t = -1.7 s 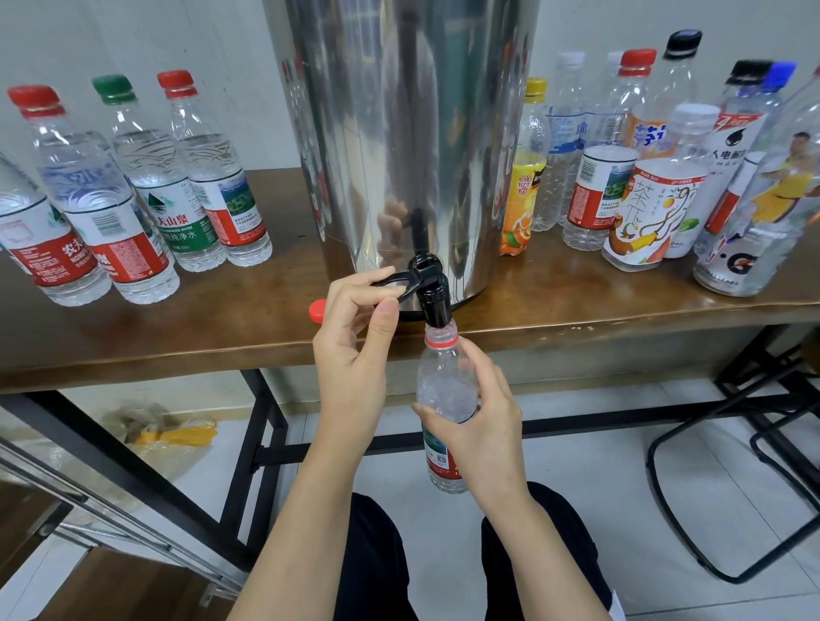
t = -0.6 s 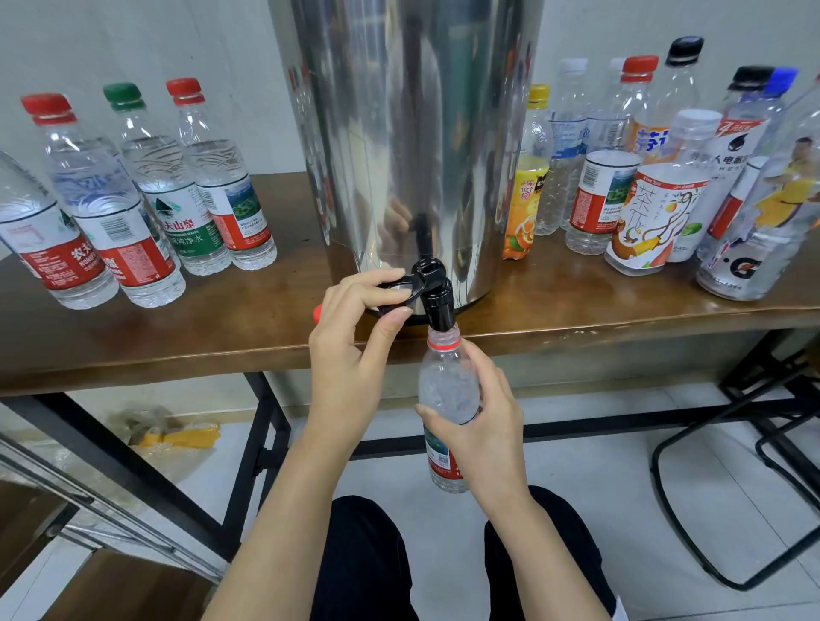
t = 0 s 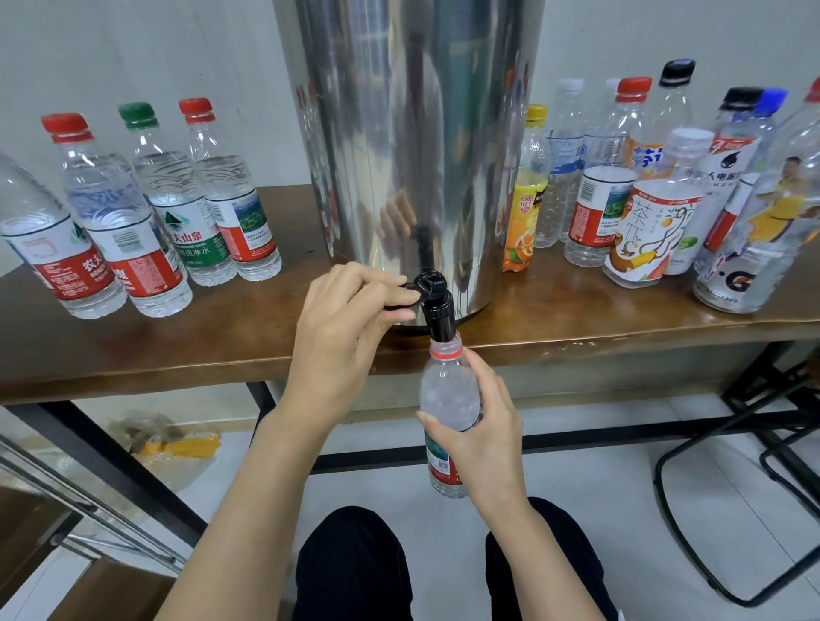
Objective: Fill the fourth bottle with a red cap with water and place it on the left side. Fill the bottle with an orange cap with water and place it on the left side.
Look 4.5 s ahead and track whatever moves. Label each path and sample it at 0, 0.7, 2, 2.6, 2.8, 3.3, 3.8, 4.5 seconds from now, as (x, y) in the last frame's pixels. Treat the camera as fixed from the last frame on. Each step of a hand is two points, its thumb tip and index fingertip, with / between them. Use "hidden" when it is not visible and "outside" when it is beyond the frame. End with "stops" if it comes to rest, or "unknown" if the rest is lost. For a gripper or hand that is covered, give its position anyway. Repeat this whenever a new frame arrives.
clear water bottle with red and white label: (450, 417) (447, 417) (408, 441) (380, 428) (351, 408) (223, 257) (181, 227) (190, 229)
red bottle cap: (328, 327) (328, 327) (382, 361) (345, 341) (304, 317) (159, 134) (122, 120) (128, 118)
black dispenser tap lever: (410, 294) (426, 262) stops
left hand: (403, 298)/(412, 292) (321, 257)/(319, 230) (408, 367)/(400, 333) (364, 341)/(359, 321) (315, 303)/(308, 272) (132, 275)/(92, 260) (133, 278)/(100, 264) (170, 299)/(161, 280)
right hand: (418, 417)/(458, 350) (414, 419)/(452, 350) (370, 454)/(398, 370) (340, 439)/(366, 348) (308, 421)/(327, 325) (162, 248)/(207, 157) (133, 217)/(172, 144) (221, 269)/(222, 219)

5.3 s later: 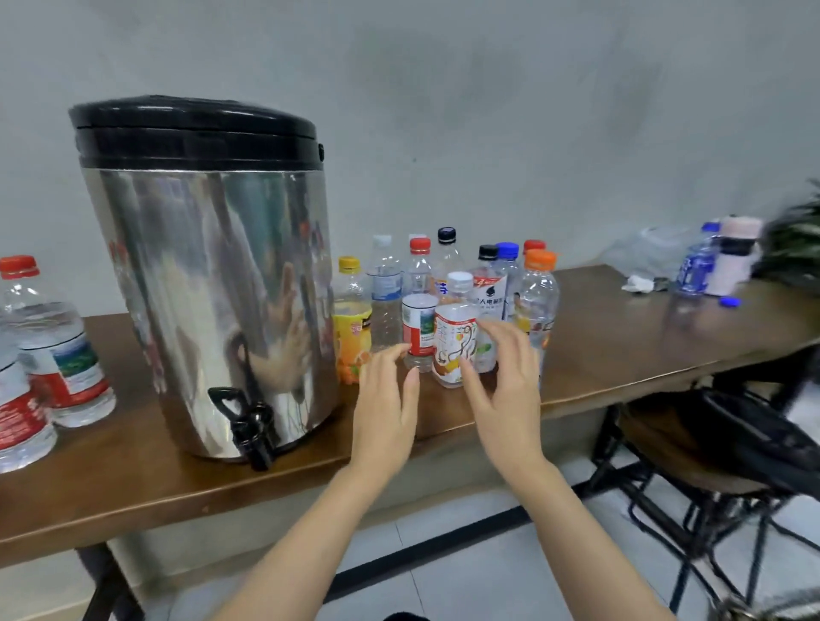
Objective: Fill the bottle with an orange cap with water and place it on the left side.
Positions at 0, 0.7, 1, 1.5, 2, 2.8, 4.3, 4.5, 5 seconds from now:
black dispenser tap lever: (229, 403) (229, 403) (229, 403) (229, 403) (229, 403) (229, 403) (232, 402) (230, 403) (219, 433)
clear Gatorade bottle: (536, 314) (527, 328) (529, 330) (419, 416) (357, 481) (271, 506) (259, 567) stops
orange bottle cap: (541, 259) (540, 257) (544, 254) (422, 318) (344, 374) (140, 361) hidden hidden hidden
left hand: (413, 367)/(411, 347) (414, 371)/(404, 351) (413, 371)/(404, 350) (414, 300)/(418, 278) (380, 377)/(377, 342) (174, 357)/(155, 331) (240, 413)/(249, 376) (240, 410)/(246, 382) (217, 417)/(211, 418)
right hand: (464, 356)/(480, 322) (504, 296)/(565, 264) (505, 298)/(564, 252) (378, 386)/(445, 297) (314, 452)/(381, 346) (245, 480)/(315, 375) (233, 544)/(290, 450) stops

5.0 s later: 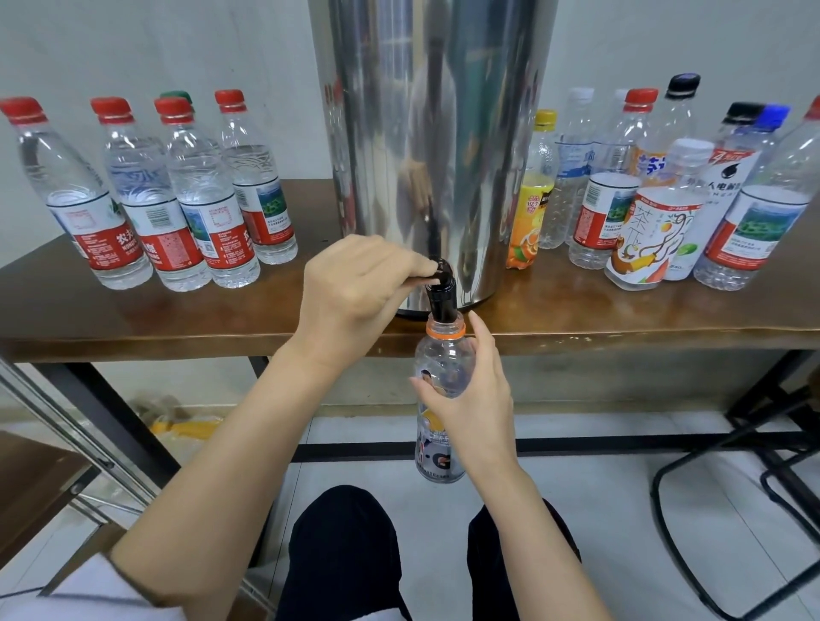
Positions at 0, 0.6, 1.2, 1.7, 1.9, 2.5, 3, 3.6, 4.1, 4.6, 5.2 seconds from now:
black dispenser tap lever: (425, 273) (409, 293) (411, 277) stops
left hand: (423, 258)/(417, 258) (432, 301)/(412, 298) (393, 284)/(416, 278) stops
right hand: (412, 380)/(466, 312) (406, 374)/(468, 305) (409, 378)/(461, 316) (408, 377)/(451, 322) (407, 377)/(450, 323) (410, 381)/(453, 325) (411, 380)/(454, 326) (410, 387)/(451, 332) stops

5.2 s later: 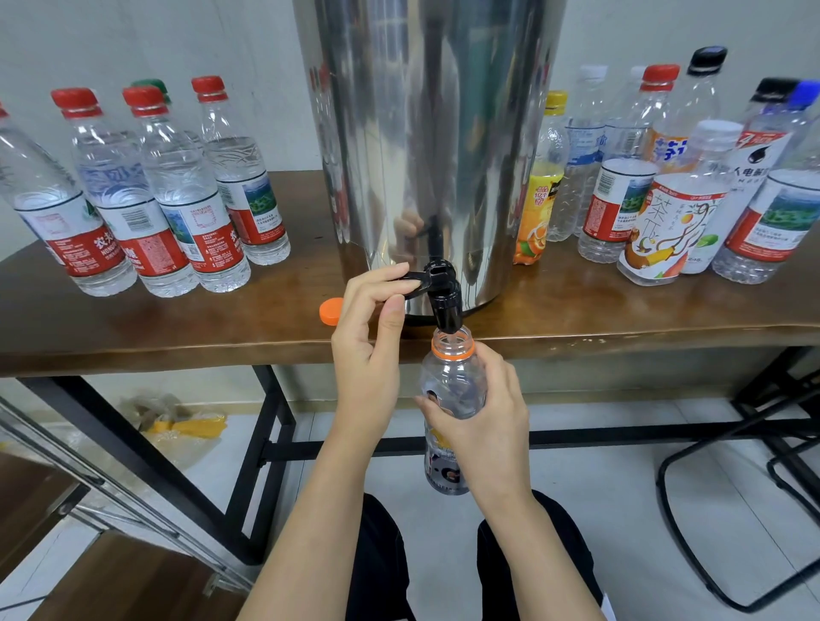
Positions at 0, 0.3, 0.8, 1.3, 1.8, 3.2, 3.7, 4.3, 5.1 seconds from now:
left hand: (391, 296)/(414, 283) (391, 296)/(413, 283) (391, 296)/(414, 283) (393, 293)/(414, 283) (392, 293)/(414, 282) (392, 296)/(413, 284) (394, 296)/(415, 283) (412, 296)/(419, 287) (412, 300)/(416, 274)

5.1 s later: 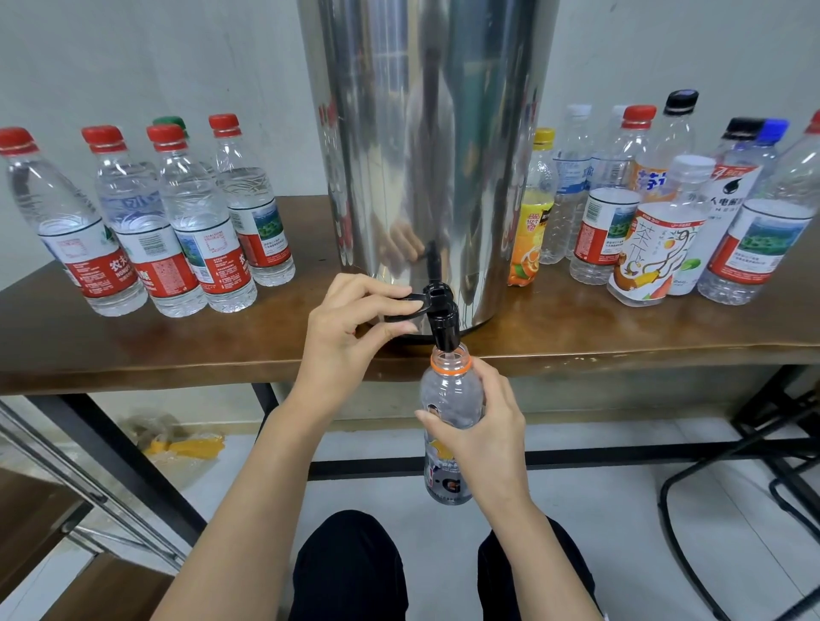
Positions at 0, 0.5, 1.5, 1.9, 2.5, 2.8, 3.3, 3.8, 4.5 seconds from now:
black dispenser tap lever: (407, 307) (417, 298) (434, 274) stops
clear Gatorade bottle: (451, 421) (450, 420) (451, 426) (449, 433) (399, 436) (392, 436) (383, 427) (381, 424) (359, 415)
orange bottle cap: (335, 330) (335, 330) (335, 330) (328, 337) (352, 382) (347, 382) (340, 366) (339, 356) (303, 335)
left hand: (412, 320)/(416, 296) (422, 301)/(428, 284) (347, 314)/(317, 292) (352, 329)/(329, 310) (390, 370)/(387, 333) (382, 374)/(384, 337) (358, 338)/(376, 324) (356, 336)/(372, 320) (329, 330)/(347, 299)
right hand: (416, 417)/(458, 360) (417, 416)/(455, 357) (412, 422)/(453, 360) (410, 432)/(450, 371) (357, 439)/(391, 367) (347, 440)/(384, 368) (338, 429)/(373, 354) (334, 424)/(371, 343) (308, 413)/(345, 329)

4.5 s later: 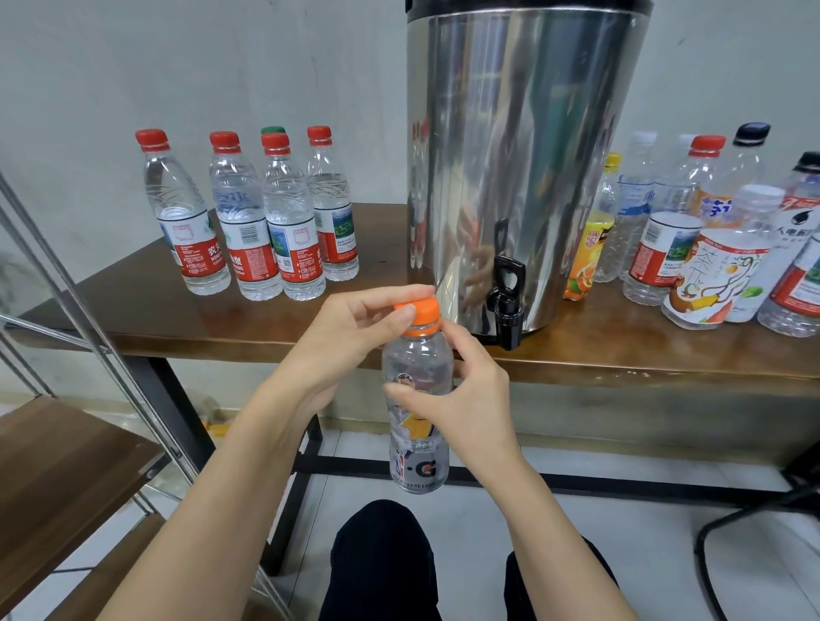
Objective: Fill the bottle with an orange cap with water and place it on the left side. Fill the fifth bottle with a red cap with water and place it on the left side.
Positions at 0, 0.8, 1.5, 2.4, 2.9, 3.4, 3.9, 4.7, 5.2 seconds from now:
clear Gatorade bottle: (418, 402) (410, 380) (344, 241) stops
orange bottle cap: (418, 309) (399, 289) (331, 148) stops
red-capped water bottle with mountain label: (805, 273) (805, 273) (805, 273) (805, 273) (805, 273) (805, 273) (805, 273) outside (694, 358)
left hand: (418, 314)/(430, 291) (414, 284)/(419, 248) (261, 263)/(238, 253) (275, 280)/(267, 265) (468, 224)/(482, 195) (697, 290)/(680, 265) (671, 288)/(657, 262) (709, 247)/(703, 219) (716, 216)/(753, 186)
right hand: (385, 388)/(421, 319) (373, 365)/(407, 296) (306, 208)/(344, 160) (329, 236)/(349, 169) (549, 253)/(548, 228) outside outside outside (637, 341)/(686, 249)

